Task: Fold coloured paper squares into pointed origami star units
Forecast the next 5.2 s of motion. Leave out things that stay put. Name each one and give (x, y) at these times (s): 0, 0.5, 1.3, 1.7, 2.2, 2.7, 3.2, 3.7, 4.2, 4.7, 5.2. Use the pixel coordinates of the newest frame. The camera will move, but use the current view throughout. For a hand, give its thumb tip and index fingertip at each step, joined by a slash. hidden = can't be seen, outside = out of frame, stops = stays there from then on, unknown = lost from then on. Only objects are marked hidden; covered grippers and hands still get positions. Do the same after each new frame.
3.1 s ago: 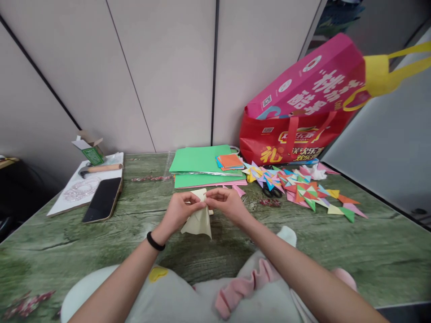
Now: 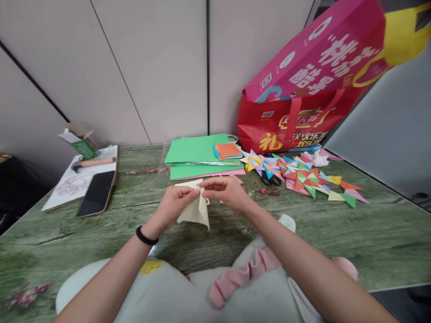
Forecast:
left hand: (202, 193)/(202, 201) (203, 193)/(199, 202) (207, 202)/(200, 206) (207, 202)/(197, 207) (207, 203)/(193, 208) (205, 203)/(196, 208) (205, 204)/(196, 209) (207, 206)/(191, 209) (205, 206)/(187, 208) stops

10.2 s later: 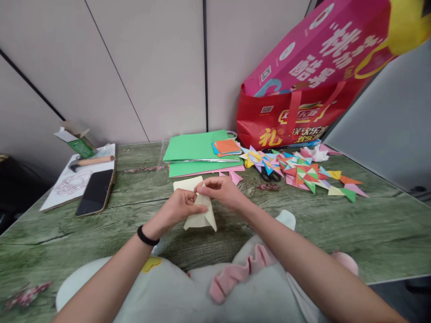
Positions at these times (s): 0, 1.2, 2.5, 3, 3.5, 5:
right hand: (198, 190)/(196, 190) (199, 188)/(203, 188) (200, 197)/(206, 190) (199, 194)/(201, 189) (200, 197)/(206, 183) (207, 183)/(208, 175)

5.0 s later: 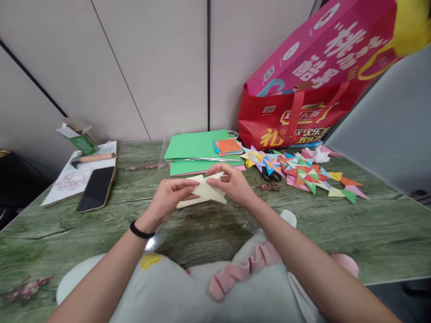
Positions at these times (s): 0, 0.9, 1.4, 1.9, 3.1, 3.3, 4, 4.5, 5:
left hand: (197, 188)/(199, 185) (197, 185)/(201, 179) (198, 186)/(203, 179) (198, 186)/(203, 179) (199, 188)/(202, 176) (202, 190)/(204, 177) (203, 191)/(205, 174) (204, 190)/(209, 187) (203, 191)/(208, 182)

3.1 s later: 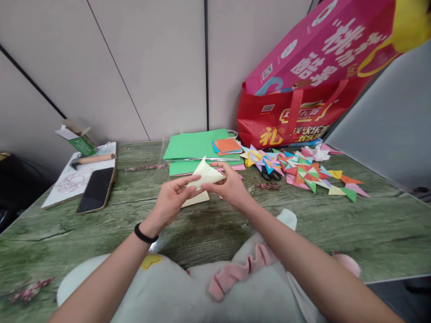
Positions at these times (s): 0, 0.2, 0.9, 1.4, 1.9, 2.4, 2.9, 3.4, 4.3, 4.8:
left hand: (198, 188)/(201, 177) (200, 190)/(202, 177) (202, 192)/(203, 174) (203, 190)/(208, 187) (202, 192)/(207, 182) (202, 189)/(209, 188) (206, 192)/(210, 197) (208, 196)/(211, 203) (207, 200)/(209, 208) (205, 201)/(205, 208)
right hand: (202, 186)/(210, 166) (204, 183)/(208, 169) (205, 182)/(206, 176) (208, 179)/(210, 173) (206, 182)/(207, 177) (205, 182)/(207, 177) (200, 190)/(203, 176) (209, 177)/(211, 168) (220, 179)/(221, 183) (207, 193)/(206, 185)

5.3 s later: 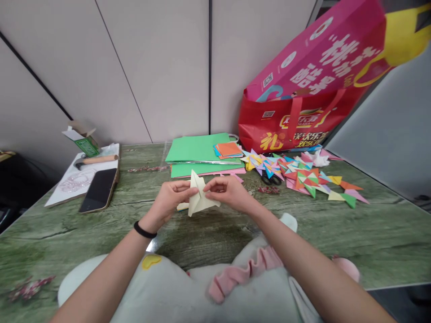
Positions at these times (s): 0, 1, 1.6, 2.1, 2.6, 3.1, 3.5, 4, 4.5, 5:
pink folded origami unit: (238, 179) (238, 179) (238, 179) (238, 179) (235, 181) (234, 170) stops
right hand: (205, 197)/(205, 193) (203, 189)/(201, 184) (205, 189)/(203, 187) (241, 158)/(241, 159) (238, 178)/(236, 173) (238, 170)/(238, 167) (231, 166)/(231, 163) (224, 178)/(217, 178) (208, 178)/(204, 187) (205, 190)/(208, 183)

